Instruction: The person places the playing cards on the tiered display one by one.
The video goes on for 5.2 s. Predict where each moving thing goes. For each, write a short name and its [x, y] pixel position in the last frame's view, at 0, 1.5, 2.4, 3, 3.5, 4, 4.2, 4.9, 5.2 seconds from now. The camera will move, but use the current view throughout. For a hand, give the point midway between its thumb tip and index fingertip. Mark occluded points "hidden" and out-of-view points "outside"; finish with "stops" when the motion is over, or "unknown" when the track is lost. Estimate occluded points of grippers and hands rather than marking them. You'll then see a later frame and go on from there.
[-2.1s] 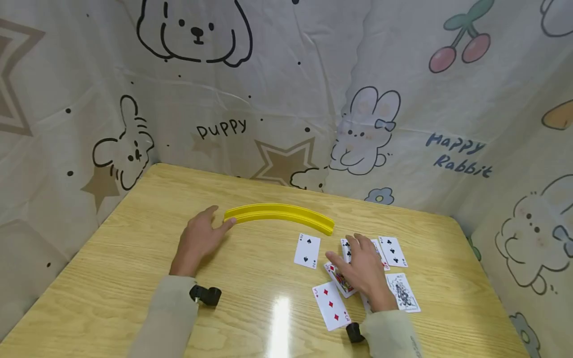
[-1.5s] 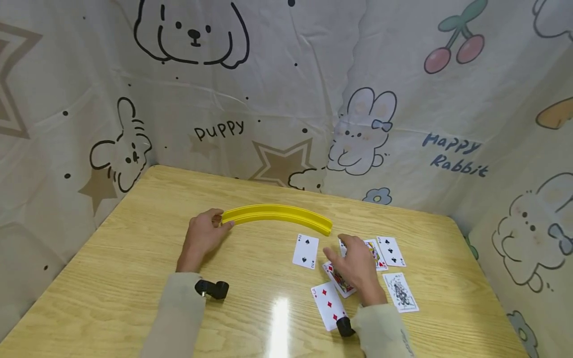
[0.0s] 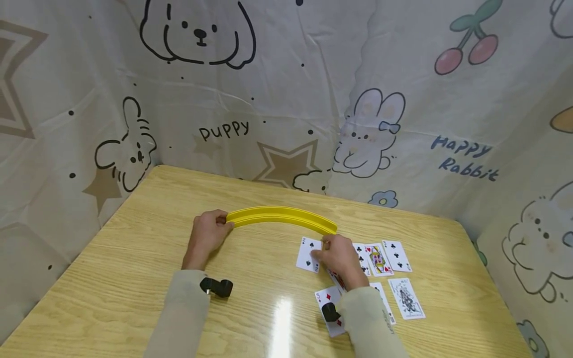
two of spades card: [310, 255] [303, 250] [287, 231] [275, 220] [265, 213] [251, 205] [248, 202] [244, 200] [243, 200]
right hand: [315, 248] [311, 236] [296, 221] [284, 211] [274, 204] [261, 197] [257, 194] [254, 191] [252, 192]

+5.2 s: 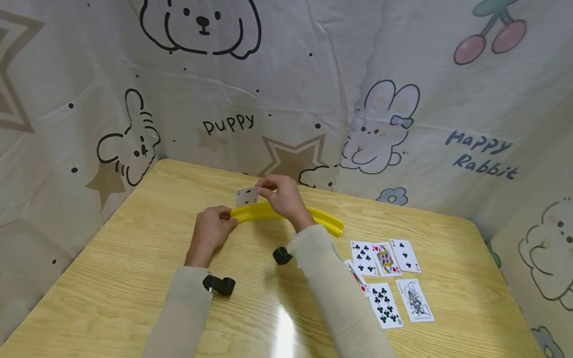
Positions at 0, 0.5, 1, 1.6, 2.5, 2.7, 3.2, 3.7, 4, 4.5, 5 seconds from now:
right hand: [257, 188] [257, 189] [257, 188] [257, 189] [266, 189] [275, 193] [290, 205] [301, 217] [305, 223] [313, 238] [322, 251]

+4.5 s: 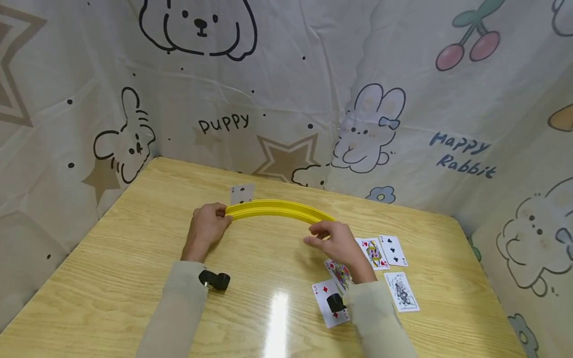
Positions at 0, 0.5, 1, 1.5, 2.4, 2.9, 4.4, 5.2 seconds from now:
three of diamonds card: [329, 302] [329, 302] [329, 302] [329, 302] [330, 302] [330, 302] [328, 282] [318, 263]
right hand: [306, 233] [314, 246] [322, 258] [328, 271] [328, 284] [329, 285] [332, 264] [325, 253]

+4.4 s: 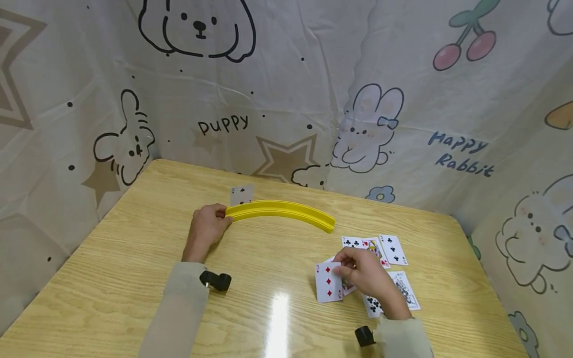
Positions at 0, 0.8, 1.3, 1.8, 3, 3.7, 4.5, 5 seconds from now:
three of diamonds card: [329, 281] [319, 263] [313, 255] [308, 249] [281, 229] [263, 215] [246, 207] [244, 207]
right hand: [332, 264] [326, 253] [321, 246] [315, 242] [289, 223] [271, 210] [255, 202] [252, 201]

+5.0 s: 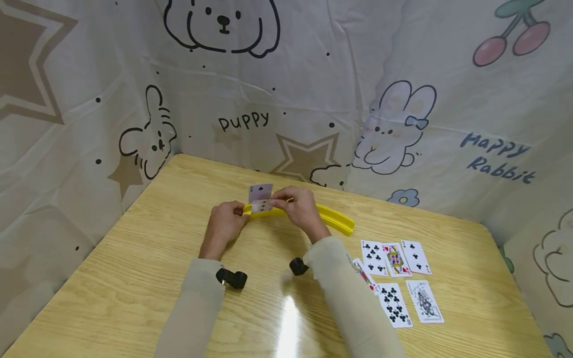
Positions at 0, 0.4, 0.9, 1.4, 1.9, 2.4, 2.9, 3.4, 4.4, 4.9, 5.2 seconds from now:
right hand: [270, 200] [269, 200] [268, 199] [272, 197] [282, 204] [298, 215] [314, 226] [325, 234] [350, 248] [354, 254] [353, 259]

